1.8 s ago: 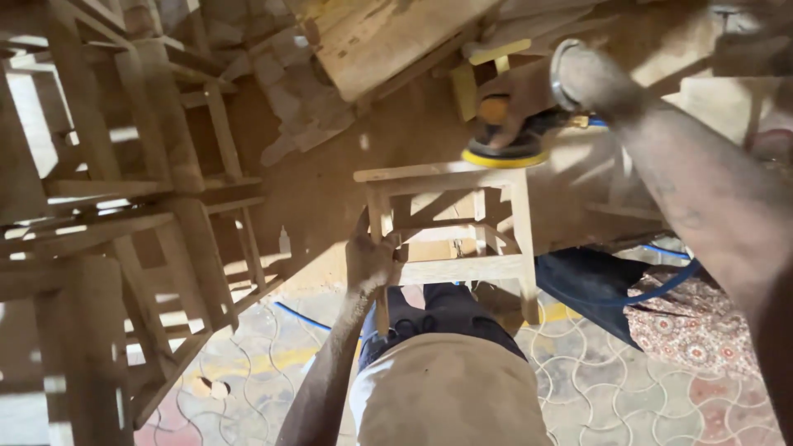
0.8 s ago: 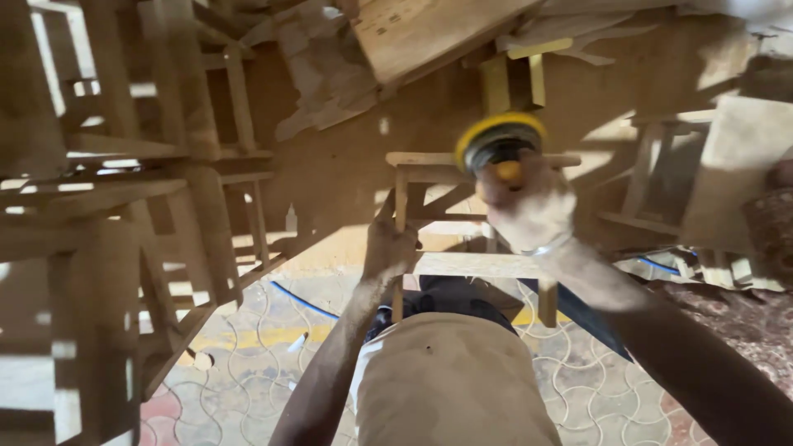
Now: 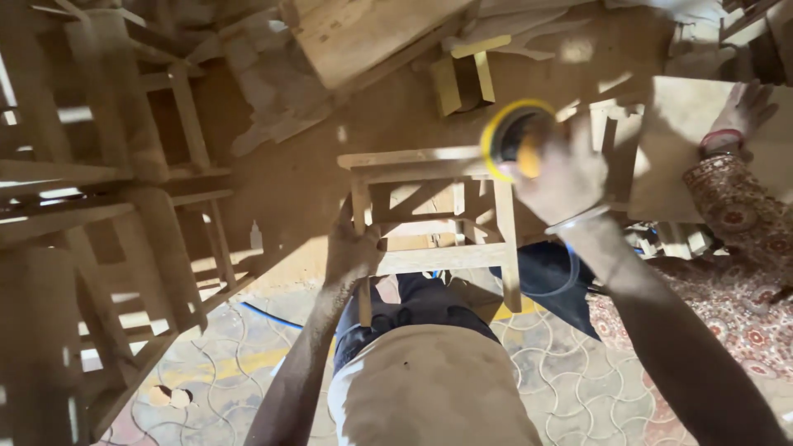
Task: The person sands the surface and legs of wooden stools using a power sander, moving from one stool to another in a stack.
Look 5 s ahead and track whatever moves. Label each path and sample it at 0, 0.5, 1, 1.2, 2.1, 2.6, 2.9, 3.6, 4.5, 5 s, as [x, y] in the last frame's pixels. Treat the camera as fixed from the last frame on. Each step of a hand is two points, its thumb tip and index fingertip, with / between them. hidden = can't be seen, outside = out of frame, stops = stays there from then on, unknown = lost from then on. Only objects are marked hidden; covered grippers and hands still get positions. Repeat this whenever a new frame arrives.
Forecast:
yellow and black power sander: [520, 142] [539, 132] [535, 186] [515, 258] [387, 262] [435, 218] [436, 233] [438, 273] [465, 248] [327, 252]
small wooden stool: [434, 213] [431, 212] [434, 201] [436, 207] [448, 204] [451, 197] [446, 191] [424, 197] [420, 228] [427, 219]
left hand: [376, 225]/[365, 185] [376, 224]/[361, 189] [373, 221]/[360, 187] [374, 226]/[361, 190] [377, 222]/[362, 177] [381, 221]/[366, 179] [385, 219]/[371, 181] [511, 209]/[507, 182] [317, 264]/[339, 246] [300, 260]/[349, 251]
right hand: [510, 164]/[534, 129] [533, 159]/[553, 126] [519, 204]/[552, 181] [487, 276]/[502, 257] [377, 277]/[374, 255] [428, 256]/[436, 227] [410, 236]/[417, 210] [433, 283]/[447, 268] [449, 263]/[475, 230] [324, 278]/[319, 254]

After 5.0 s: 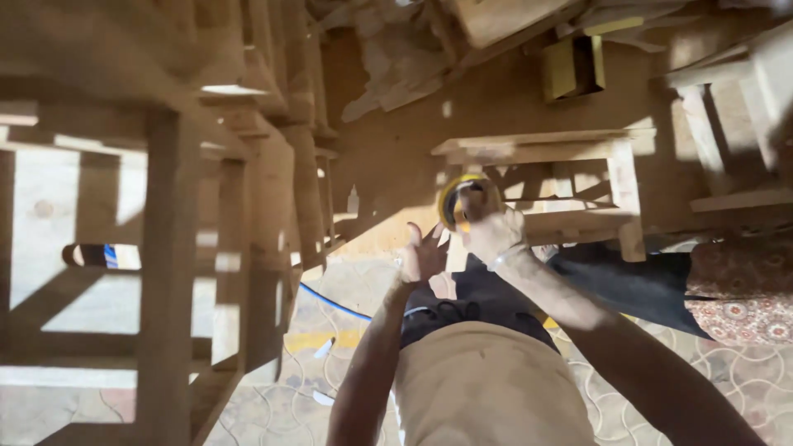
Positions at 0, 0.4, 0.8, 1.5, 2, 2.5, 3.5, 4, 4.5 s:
yellow and black power sander: [466, 203] [448, 246] [466, 227] [500, 168] [509, 155] [596, 161] [643, 213] [642, 163] [656, 196]
small wooden stool: [543, 190] [543, 187] [545, 184] [555, 181] [555, 169] [555, 170] stops
left hand: [408, 224]/[452, 221] [410, 218]/[458, 224] [404, 218]/[449, 217] [451, 215]/[462, 198] [458, 208]/[463, 199] [483, 201]/[478, 201] [494, 197]/[491, 198] [494, 198]/[490, 201] [490, 207]/[486, 200]
right hand: [459, 229]/[458, 204] [451, 260]/[451, 238] [458, 252]/[465, 227] [497, 185]/[510, 151] [510, 164]/[516, 145] [585, 175]/[619, 154] [619, 224]/[659, 197] [625, 178]/[664, 145] [629, 208]/[676, 186]

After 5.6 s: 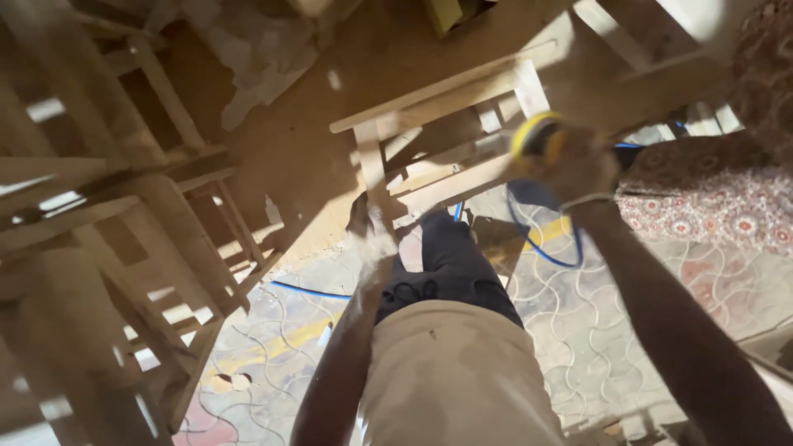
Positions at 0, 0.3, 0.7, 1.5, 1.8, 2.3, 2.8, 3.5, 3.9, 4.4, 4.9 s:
yellow and black power sander: [539, 144] [486, 159] [416, 188] [571, 173] [531, 121] [569, 118] [485, 113] [416, 198] [500, 127] [362, 65] [517, 12]
small wooden stool: [454, 140] [452, 131] [452, 123] [458, 137] [455, 132] [453, 125] [436, 154] [437, 137] [431, 123] [437, 110] [426, 99]
left hand: [400, 208]/[376, 186] [370, 197]/[385, 189] [361, 202]/[375, 195] [376, 196]/[373, 195] [378, 202]/[369, 190] [369, 193]/[366, 187] [379, 207]/[367, 186] [311, 224]/[332, 211] [390, 185]/[383, 170] [389, 174]/[370, 169] [388, 171]/[363, 170]
right hand: [521, 163]/[565, 126] [475, 168]/[495, 133] [423, 211]/[421, 192] [552, 191]/[591, 153] [518, 146]/[545, 105] [558, 125]/[569, 87] [471, 127]/[500, 81] [425, 224]/[417, 196] [498, 142]/[528, 103] [367, 100]/[356, 55] [498, 13]/outside

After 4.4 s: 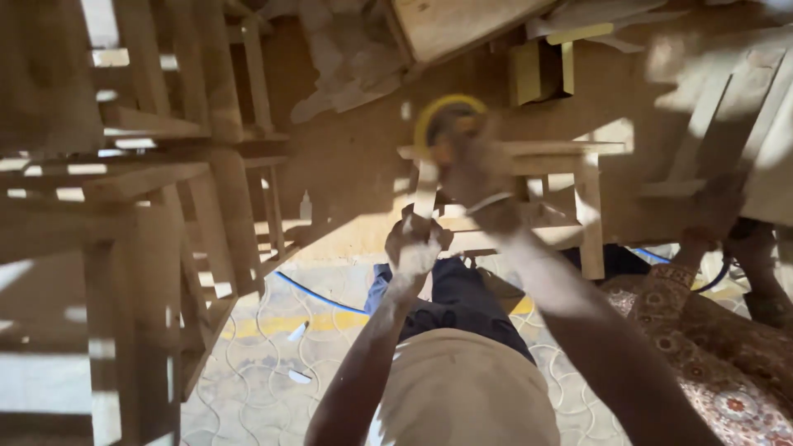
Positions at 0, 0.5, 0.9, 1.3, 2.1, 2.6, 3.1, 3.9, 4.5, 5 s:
yellow and black power sander: [451, 131] [599, 136] [437, 141] [584, 133] [636, 153] [629, 140] [529, 257] [517, 206] [444, 208] [468, 250]
small wooden stool: [508, 198] [502, 186] [516, 180] [513, 179] [550, 188] [548, 179] [548, 199] [535, 221] [528, 216] [548, 210]
left hand: [431, 226]/[414, 215] [432, 223]/[408, 213] [433, 222]/[415, 209] [431, 221]/[415, 217] [427, 221]/[404, 212] [419, 221]/[407, 217] [430, 208]/[414, 204] [440, 207]/[422, 202] [445, 207]/[425, 204] [442, 219]/[415, 193]
right hand: [442, 162]/[449, 122] [583, 130]/[609, 99] [431, 173]/[420, 141] [565, 149]/[609, 129] [628, 157]/[647, 134] [616, 153]/[657, 123] [535, 263]/[553, 242] [503, 213]/[519, 197] [430, 229]/[432, 223] [415, 248]/[425, 228]

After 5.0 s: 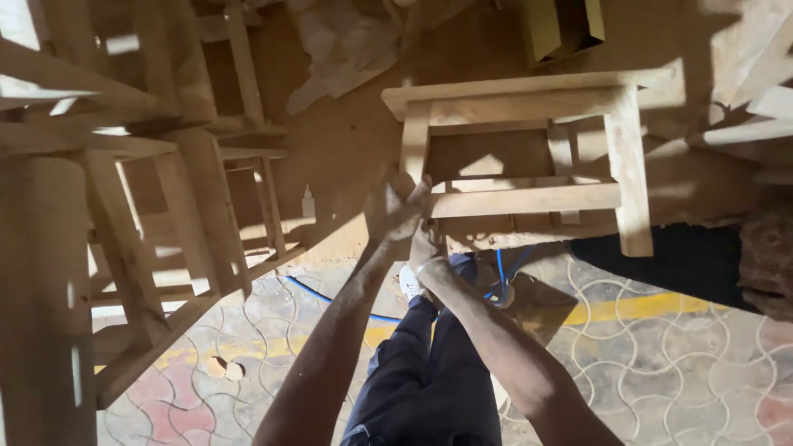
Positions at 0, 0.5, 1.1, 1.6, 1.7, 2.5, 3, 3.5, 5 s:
yellow and black power sander: [467, 240] [502, 290] [725, 193] [415, 133] [375, 131] [363, 187] [427, 123] [599, 98] [539, 194]
small wooden stool: [523, 151] [466, 169] [505, 156] [498, 152] [501, 151] [494, 146] [502, 156] [500, 162] [503, 163]
left hand: [419, 197]/[388, 172] [570, 182]/[535, 141] [417, 171]/[427, 167] [431, 198]/[422, 177] [429, 195]/[426, 172] [437, 203]/[434, 178] [432, 195]/[434, 175] [440, 208]/[429, 193] [432, 191]/[426, 181]
right hand: [410, 244]/[420, 220] [492, 304]/[511, 279] [690, 234]/outside [419, 151]/[421, 82] [382, 152]/[380, 84] [384, 209]/[358, 166] [418, 143]/[438, 72] [578, 114]/[622, 55] [542, 229]/[558, 170]

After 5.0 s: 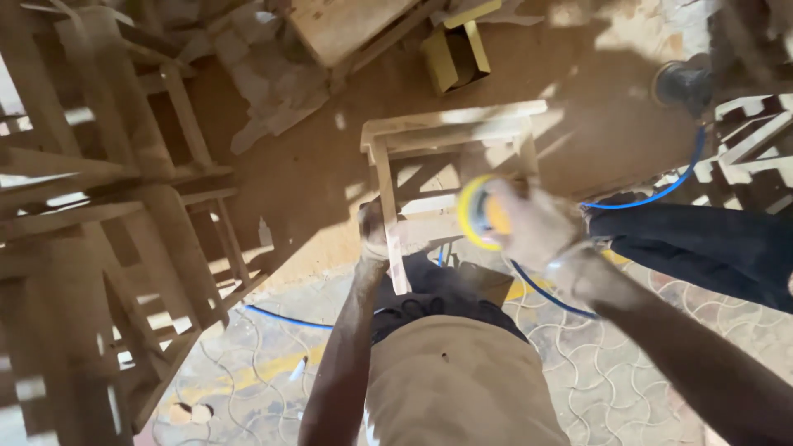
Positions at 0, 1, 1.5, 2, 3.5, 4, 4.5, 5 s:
yellow and black power sander: [487, 213] [393, 223] [356, 258] [359, 236] [561, 237] [565, 154] [463, 96] [345, 113]
small wooden stool: [456, 186] [459, 172] [456, 170] [458, 166] [447, 176] [445, 182] [451, 173] [449, 160]
left hand: [401, 215]/[395, 207] [402, 211]/[398, 201] [398, 217]/[399, 203] [396, 214]/[402, 201] [386, 180]/[372, 158] [391, 176]/[384, 174] [390, 176]/[372, 169] [392, 175]/[368, 164]
right hand: [493, 240]/[498, 194] [395, 243]/[389, 204] [368, 270]/[353, 247] [352, 252]/[361, 226] [553, 255]/[574, 216] [557, 171]/[582, 125] [465, 124]/[455, 112] [344, 141]/[332, 128]

